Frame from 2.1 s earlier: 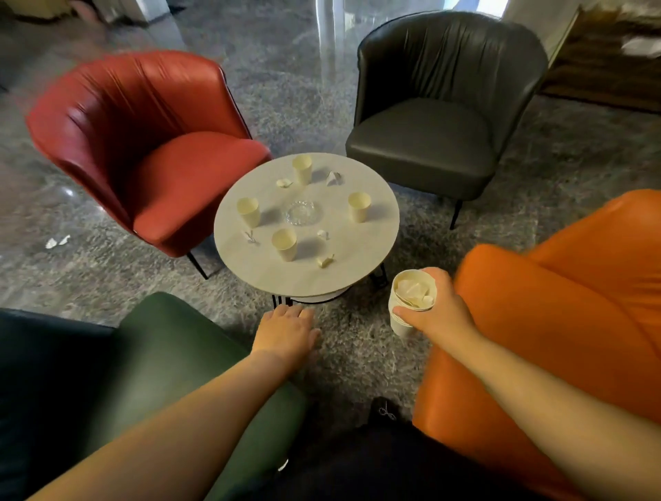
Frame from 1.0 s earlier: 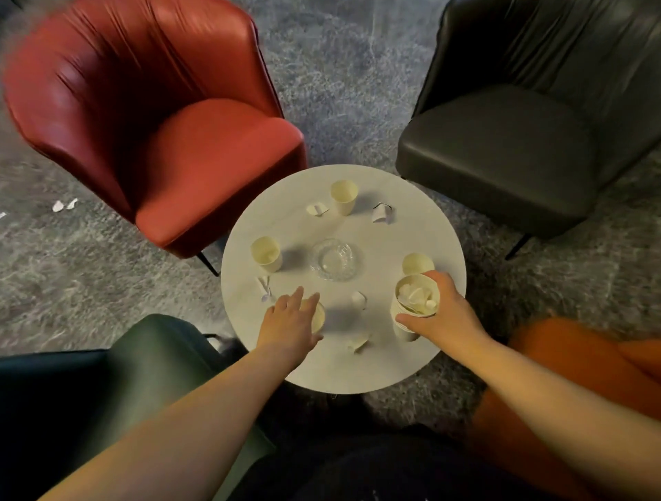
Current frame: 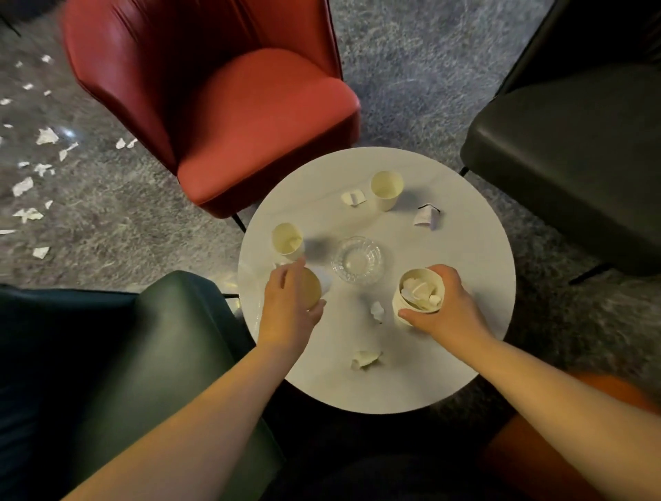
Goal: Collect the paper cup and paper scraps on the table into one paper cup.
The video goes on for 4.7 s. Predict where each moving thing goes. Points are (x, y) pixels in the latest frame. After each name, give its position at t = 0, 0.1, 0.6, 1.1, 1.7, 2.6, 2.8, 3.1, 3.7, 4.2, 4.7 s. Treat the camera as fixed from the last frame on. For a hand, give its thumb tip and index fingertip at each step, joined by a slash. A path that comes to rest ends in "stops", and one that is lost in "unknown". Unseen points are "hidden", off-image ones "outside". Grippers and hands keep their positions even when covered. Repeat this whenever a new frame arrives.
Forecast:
stack of paper cups filled with scraps: (419, 294) (417, 294) (408, 289) (408, 291) (420, 292) (449, 325) (464, 337) (489, 338) (503, 270) (496, 266) (494, 257)
empty paper cup: (311, 285) (297, 269) (280, 236) (306, 218) (384, 173) (457, 252) (467, 277) (456, 283) (438, 260) (438, 260) (440, 269)
empty paper cup: (288, 241) (288, 241) (288, 241) (316, 233) hidden hidden hidden hidden hidden hidden hidden
empty paper cup: (386, 190) (386, 190) (386, 190) (386, 190) (386, 190) (466, 269) hidden hidden hidden hidden hidden
left hand: (322, 300)/(302, 256) (309, 285)/(283, 242) (288, 247)/(266, 211) (318, 228)/(301, 196) (392, 190)/(382, 147) (462, 274)/(460, 230) (464, 300)/(471, 252) (440, 305)/(462, 261) (372, 298)/(369, 258) (419, 280)/(421, 268) (413, 284)/(423, 270)
right hand: (401, 312)/(424, 272) (400, 311)/(422, 272) (388, 305)/(414, 270) (384, 304)/(417, 275) (392, 298)/(432, 275) (417, 331)/(459, 305) (433, 343)/(474, 318) (457, 345)/(499, 320) (479, 282)/(524, 252) (474, 277)/(513, 239) (465, 269)/(513, 234)

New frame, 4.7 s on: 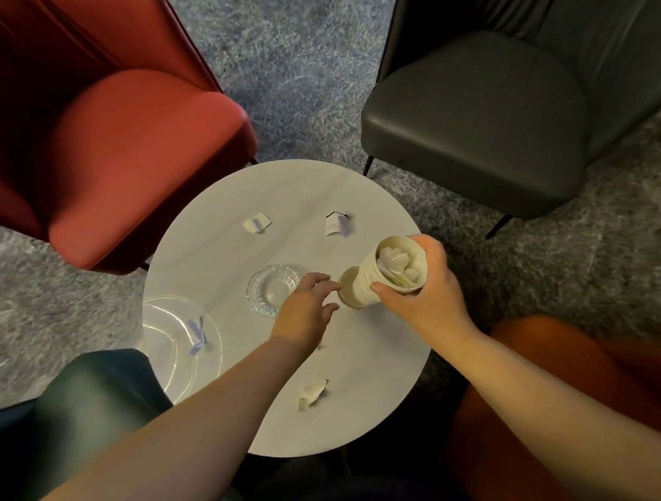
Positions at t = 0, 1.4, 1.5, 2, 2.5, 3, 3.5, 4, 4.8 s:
stack of paper cups filled with scraps: (393, 269) (402, 267) (403, 262) (378, 282) (365, 293) (359, 292) (324, 308) (299, 306) (290, 303)
small white paper scrap: (312, 339) (312, 339) (312, 339) (311, 338) (310, 337) (309, 329) (311, 299) hidden hidden
twisted white paper strip: (197, 335) (197, 335) (197, 335) (197, 335) (197, 335) (197, 335) (197, 335) (197, 335) (213, 322)
left hand: (334, 305)/(340, 287) (333, 302)/(334, 266) (340, 302)/(338, 266) (367, 312)/(361, 280) (314, 347)/(314, 324) (304, 332)/(311, 330) (304, 306)/(309, 299) (274, 304)/(276, 286) (208, 321)/(204, 328)
right hand: (370, 288)/(405, 239) (382, 282)/(416, 247) (385, 276)/(420, 242) (359, 297)/(390, 257) (345, 315)/(364, 268) (339, 317)/(359, 269) (307, 334)/(314, 293) (282, 336)/(293, 289) (272, 333)/(284, 282)

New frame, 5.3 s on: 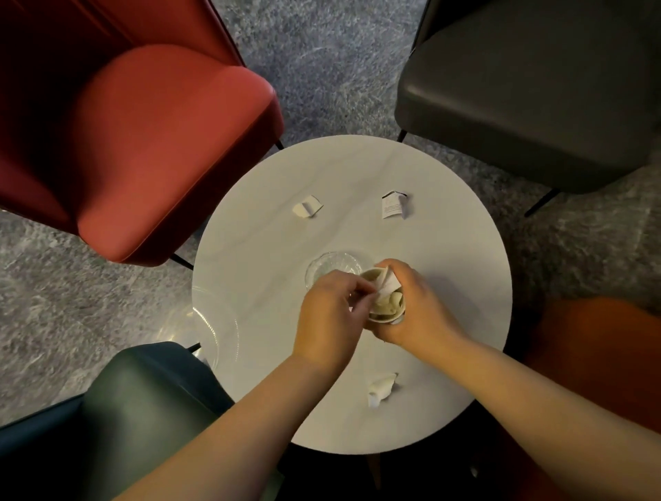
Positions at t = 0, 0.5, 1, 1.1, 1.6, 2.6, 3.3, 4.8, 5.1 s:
stack of paper cups filled with scraps: (384, 295) (391, 297) (394, 297) (399, 290) (416, 249) (454, 264) (461, 281) (458, 296) (458, 295)
twisted white paper strip: (380, 284) hidden hidden hidden (392, 250) (431, 265) (438, 282) hidden hidden
folded cream paper scrap: (307, 207) (307, 207) (307, 207) (307, 207) (312, 204) (388, 203) (391, 215) hidden hidden
printed paper scrap: (393, 205) (393, 205) (393, 205) (393, 205) (393, 205) (393, 205) (401, 229) hidden hidden
left hand: (371, 295)/(373, 291) (390, 286)/(368, 278) (386, 290)/(383, 274) (394, 284)/(388, 268) (312, 204)/(311, 204) (387, 199)/(383, 197) (398, 219)/(392, 214) (445, 291)/(445, 289) (455, 289)/(442, 275)
right hand: (361, 326)/(370, 274) (370, 325)/(380, 282) (373, 323)/(383, 281) (375, 317)/(390, 272) (391, 273)/(413, 228) (427, 286)/(451, 242) (437, 305)/(461, 258) (431, 318)/(444, 280) (434, 320)/(449, 277)

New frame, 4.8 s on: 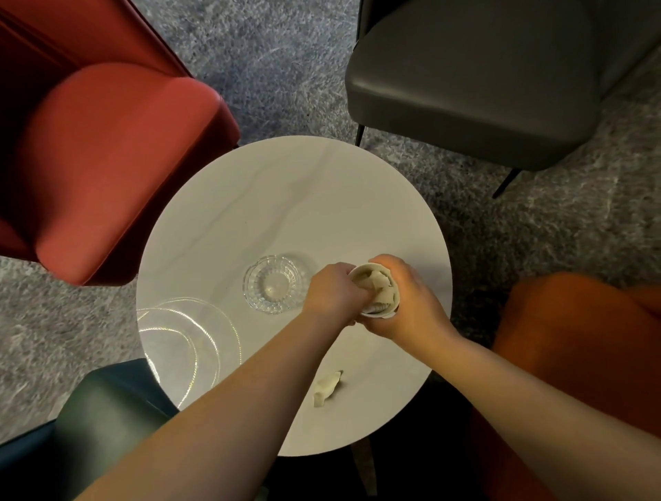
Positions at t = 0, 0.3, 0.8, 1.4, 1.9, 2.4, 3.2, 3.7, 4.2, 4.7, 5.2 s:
stack of paper cups filled with scraps: (376, 290) (374, 290) (370, 292) (369, 295) (368, 297) (374, 295) (374, 294) (377, 294) (369, 291) (373, 310) (333, 341)
crumpled cream paper scrap: (327, 387) (327, 387) (327, 387) (331, 379) (319, 290) (367, 290) hidden hidden hidden hidden hidden
left hand: (368, 286)/(370, 284) (373, 284)/(364, 270) (310, 292)/(319, 286) (330, 383)/(324, 374) (319, 305)/(318, 299) (376, 303)/(374, 292) (372, 300)/(385, 285) (381, 299)/(377, 280) (369, 297)/(370, 269) (364, 315)/(376, 287) (222, 309)/(230, 278)
right hand: (351, 315)/(361, 276) (353, 317)/(363, 273) (353, 320)/(363, 274) (354, 327)/(363, 271) (351, 329)/(360, 276) (356, 319)/(360, 277) (352, 323)/(363, 271) (356, 322)/(365, 277) (352, 321)/(354, 271) (353, 349)/(354, 280) (318, 383)/(320, 316)

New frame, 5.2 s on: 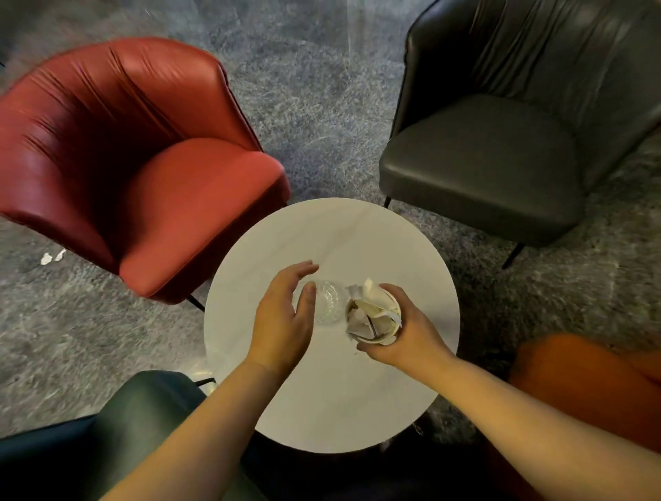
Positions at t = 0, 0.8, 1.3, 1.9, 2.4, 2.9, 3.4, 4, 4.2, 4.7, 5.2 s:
stack of paper cups filled with scraps: (374, 315) (420, 215) (427, 170) (410, 119) (396, 49) (364, 26) outside outside outside outside outside
left hand: (313, 281)/(320, 263) (346, 273)/(327, 255) (363, 246)/(339, 234) (359, 195)/(336, 189) (360, 133)/(338, 136) (324, 93)/(306, 94) (264, 55)/(254, 52) (221, 18)/(213, 19) (204, 6)/(194, 8) outside outside
right hand: (360, 347)/(368, 295) (415, 250)/(412, 203) (428, 203)/(420, 157) (410, 147)/(403, 112) (401, 73)/(390, 39) (367, 47)/(358, 19) (286, 11)/outside outside outside outside outside

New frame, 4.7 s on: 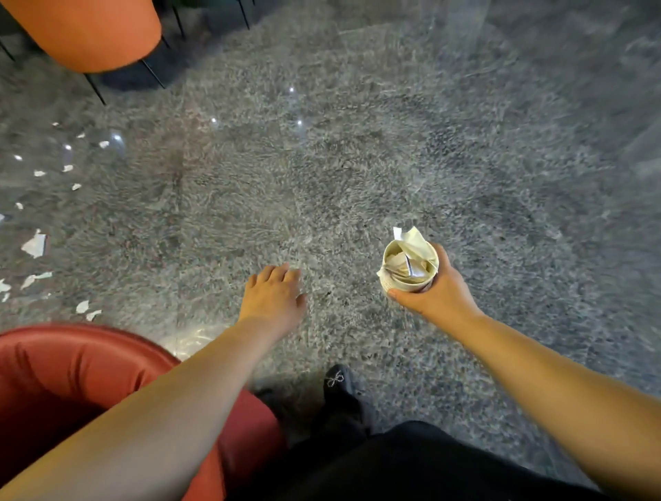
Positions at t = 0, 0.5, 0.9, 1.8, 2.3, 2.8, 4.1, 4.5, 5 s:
stack of paper cups filled with scraps: (409, 264) (382, 127) (391, 35) outside outside outside outside outside outside
left hand: (305, 292)/(297, 267) (308, 167)/(302, 153) (327, 86)/(319, 78) outside outside outside outside outside outside
right hand: (389, 294)/(411, 251) (365, 149)/(383, 120) (378, 54)/(392, 29) outside outside outside outside outside outside

